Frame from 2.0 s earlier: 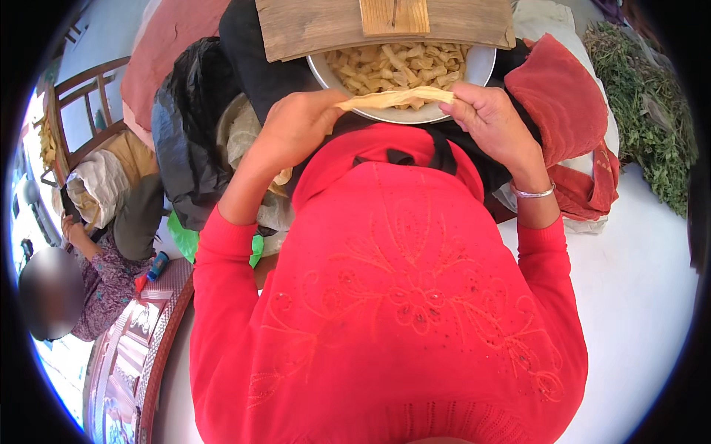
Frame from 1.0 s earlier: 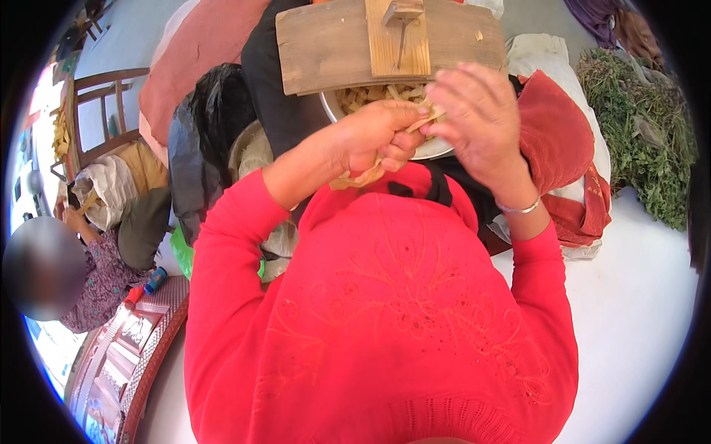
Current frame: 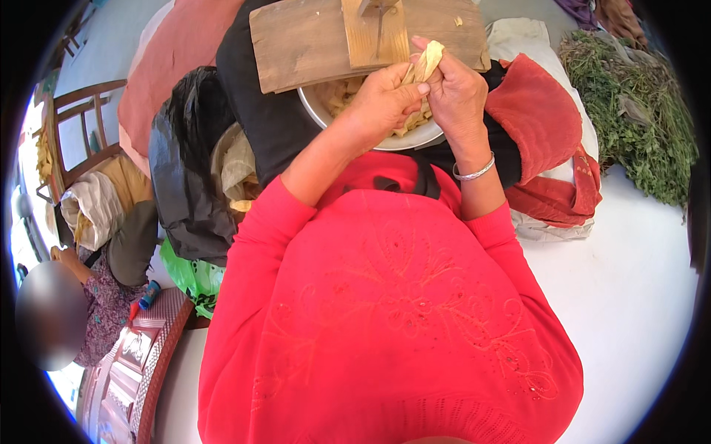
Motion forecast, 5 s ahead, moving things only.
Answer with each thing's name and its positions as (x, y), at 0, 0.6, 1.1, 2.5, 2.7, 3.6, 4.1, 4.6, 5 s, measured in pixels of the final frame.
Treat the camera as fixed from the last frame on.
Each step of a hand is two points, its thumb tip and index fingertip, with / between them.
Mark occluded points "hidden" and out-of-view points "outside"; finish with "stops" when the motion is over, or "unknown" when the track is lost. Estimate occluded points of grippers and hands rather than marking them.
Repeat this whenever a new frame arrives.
long pale yellow tofu skin strip: (422, 67) (403, 98) (400, 108) (386, 78) (383, 99) (408, 98) (404, 87) (399, 82) (380, 43)
left hand: (423, 87)/(431, 81) (404, 103)/(411, 82) (390, 97)/(399, 106) (391, 65)/(394, 76) (384, 74)/(378, 85) (398, 105)/(408, 86) (394, 87)/(400, 93) (386, 87)/(382, 80) (359, 44)/(357, 46)
right hand: (419, 59)/(416, 45) (401, 96)/(390, 98) (420, 78)/(414, 71) (391, 48)/(399, 54) (394, 95)/(399, 103) (413, 90)/(391, 97) (418, 78)/(416, 78) (408, 80)/(400, 77) (407, 40)/(401, 41)

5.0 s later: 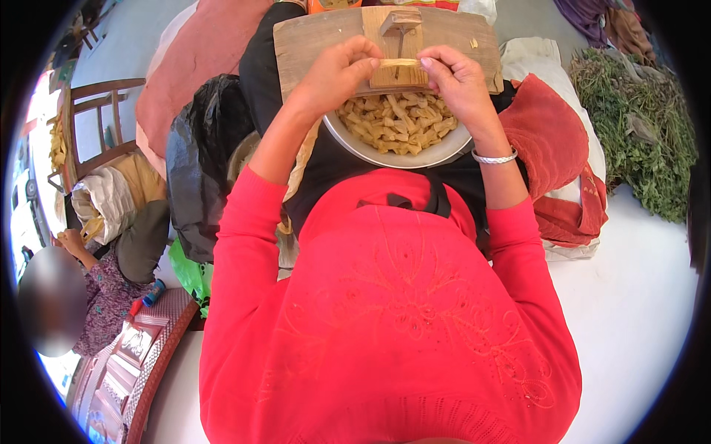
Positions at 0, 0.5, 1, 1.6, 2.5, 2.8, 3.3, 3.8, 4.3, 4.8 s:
long pale yellow tofu skin strip: (398, 63) (397, 89) (499, 115) (417, 115) (418, 113) (413, 106) (396, 63) (394, 92) (430, 163) (428, 100)
left hand: (378, 63)/(376, 65) (402, 88)/(401, 91) (453, 98)/(463, 107) (407, 121)/(411, 106) (409, 128)/(411, 128) (403, 118)/(401, 110) (375, 59)/(378, 62) (377, 92)/(372, 94) (423, 97)/(424, 123) (427, 120)/(428, 125)
right hand: (424, 61)/(418, 61) (407, 75)/(412, 71) (459, 107)/(438, 93) (413, 111)/(401, 122) (439, 92)/(432, 83) (434, 101)/(432, 108) (440, 67)/(441, 82) (423, 102)/(436, 64) (427, 184)/(400, 180) (427, 97)/(423, 88)

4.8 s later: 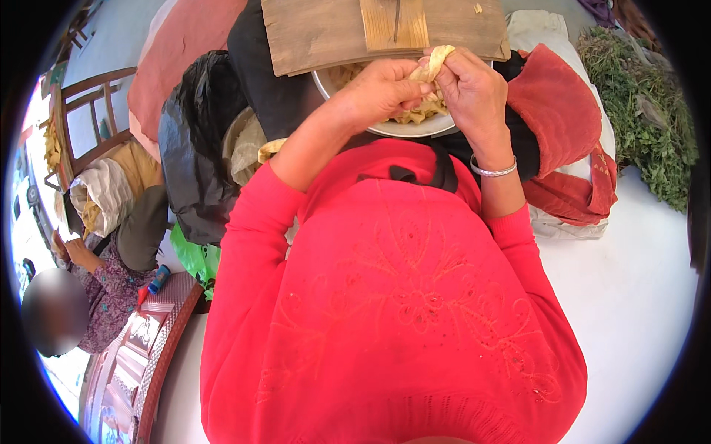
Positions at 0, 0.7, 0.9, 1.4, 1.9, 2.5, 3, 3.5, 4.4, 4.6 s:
long pale yellow tofu skin strip: (431, 64) (422, 76) (417, 76) (412, 66) (398, 21) (286, 142) (517, 65) (435, 42) (421, 60) (416, 70)
left hand: (431, 85)/(432, 92) (421, 82)/(419, 68) (410, 63)/(418, 68) (395, 72)/(395, 64) (377, 20)/(380, 14) (413, 61)/(422, 68) (463, 45)/(490, 56) (431, 66)/(437, 62) (414, 54)/(423, 57) (402, 87)/(408, 91)
right hand: (430, 62)/(425, 52) (420, 80)/(415, 76) (433, 65)/(428, 61) (436, 43)/(424, 39) (431, 21)/(425, 19) (411, 49)/(410, 48) (484, 53)/(468, 48) (439, 38)/(441, 31) (436, 54)/(428, 48) (449, 44)/(438, 36)

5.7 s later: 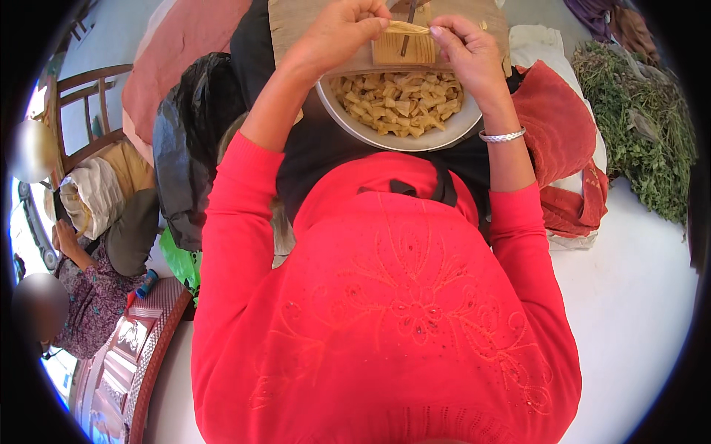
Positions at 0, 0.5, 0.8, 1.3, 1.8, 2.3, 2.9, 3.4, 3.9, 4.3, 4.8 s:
long pale yellow tofu skin strip: (404, 29) (293, 139) (441, 103) (613, 131) (509, 111) (324, 160) (580, 102) (499, 57) (436, 80) (426, 60) (397, 63)
left hand: (382, 23)/(384, 24) (405, 67)/(406, 71) (432, 120)/(438, 114) (571, 109)/(549, 114) (509, 119)/(487, 116) (545, 97)/(524, 91) (571, 56)/(547, 70) (489, 80)/(496, 78) (423, 88)/(431, 71) (421, 65)/(415, 61) (377, 75)/(375, 66)
right hand: (434, 30)/(429, 27) (408, 59)/(417, 42) (445, 56)/(453, 64) (592, 170)/(570, 127) (524, 110)/(512, 99) (569, 66)/(540, 66) (589, 103)/(555, 79) (493, 52)/(493, 34) (436, 77)/(413, 73) (428, 61)/(426, 53) (473, 39)/(473, 23)

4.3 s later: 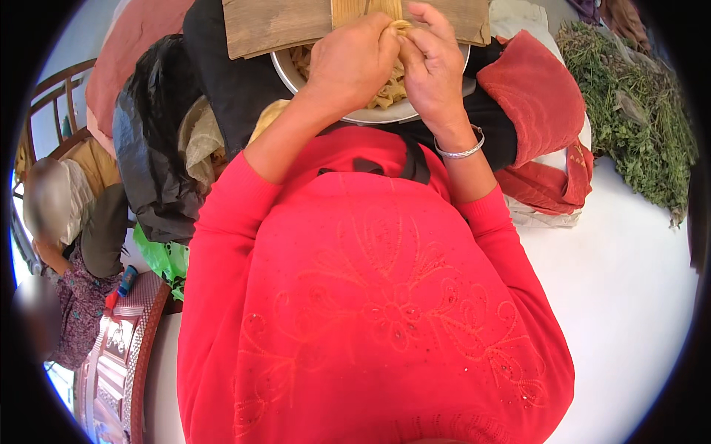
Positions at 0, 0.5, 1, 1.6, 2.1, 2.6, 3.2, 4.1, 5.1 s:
long pale yellow tofu skin strip: (399, 29) (365, 32) (385, 21) (368, 7) outside (371, 39) (419, 87) (387, 43) (374, 50)
left hand: (393, 35)/(386, 31) (342, 47)/(340, 37) (371, 18)/(370, 32) (345, 0)/(346, 4) outside (396, 58)/(391, 55) (405, 107)/(386, 110) (366, 61)/(376, 46) (359, 62)/(376, 73)
right hand: (400, 29)/(398, 21) (452, 7)/outside (406, 21)/(395, 22) (414, 7)/(406, 2) (403, 17)/(397, 3) (397, 64)/(395, 62) (448, 47)/(452, 58) (385, 41)/(386, 41) (393, 18)/(385, 15)

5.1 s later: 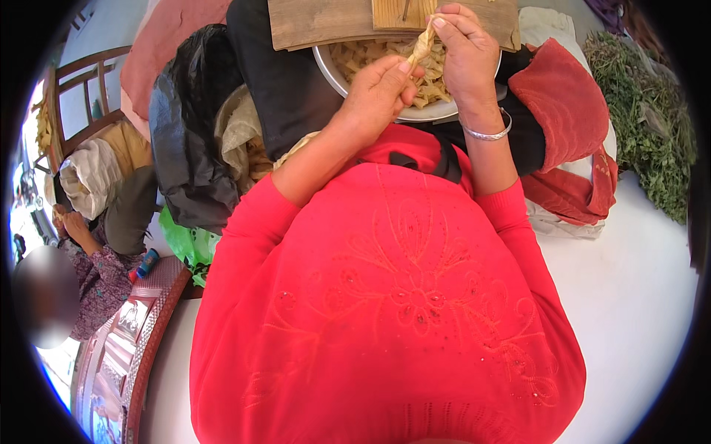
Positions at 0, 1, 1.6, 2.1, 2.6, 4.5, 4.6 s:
long pale yellow tofu skin strip: (419, 51) outside (371, 1) (430, 84) (440, 40) (429, 62) (429, 61)
left hand: (405, 61)/(419, 72) outside outside (426, 86)/(427, 95) (440, 49)/(449, 60) (416, 59)/(411, 57) (416, 57)/(412, 55)
right hand: (436, 23)/(429, 19) (471, 7)/(470, 11) (452, 17)/(453, 18) (439, 44)/(453, 58) (441, 32)/(428, 17) (450, 60)/(441, 56) (450, 58)/(442, 54)

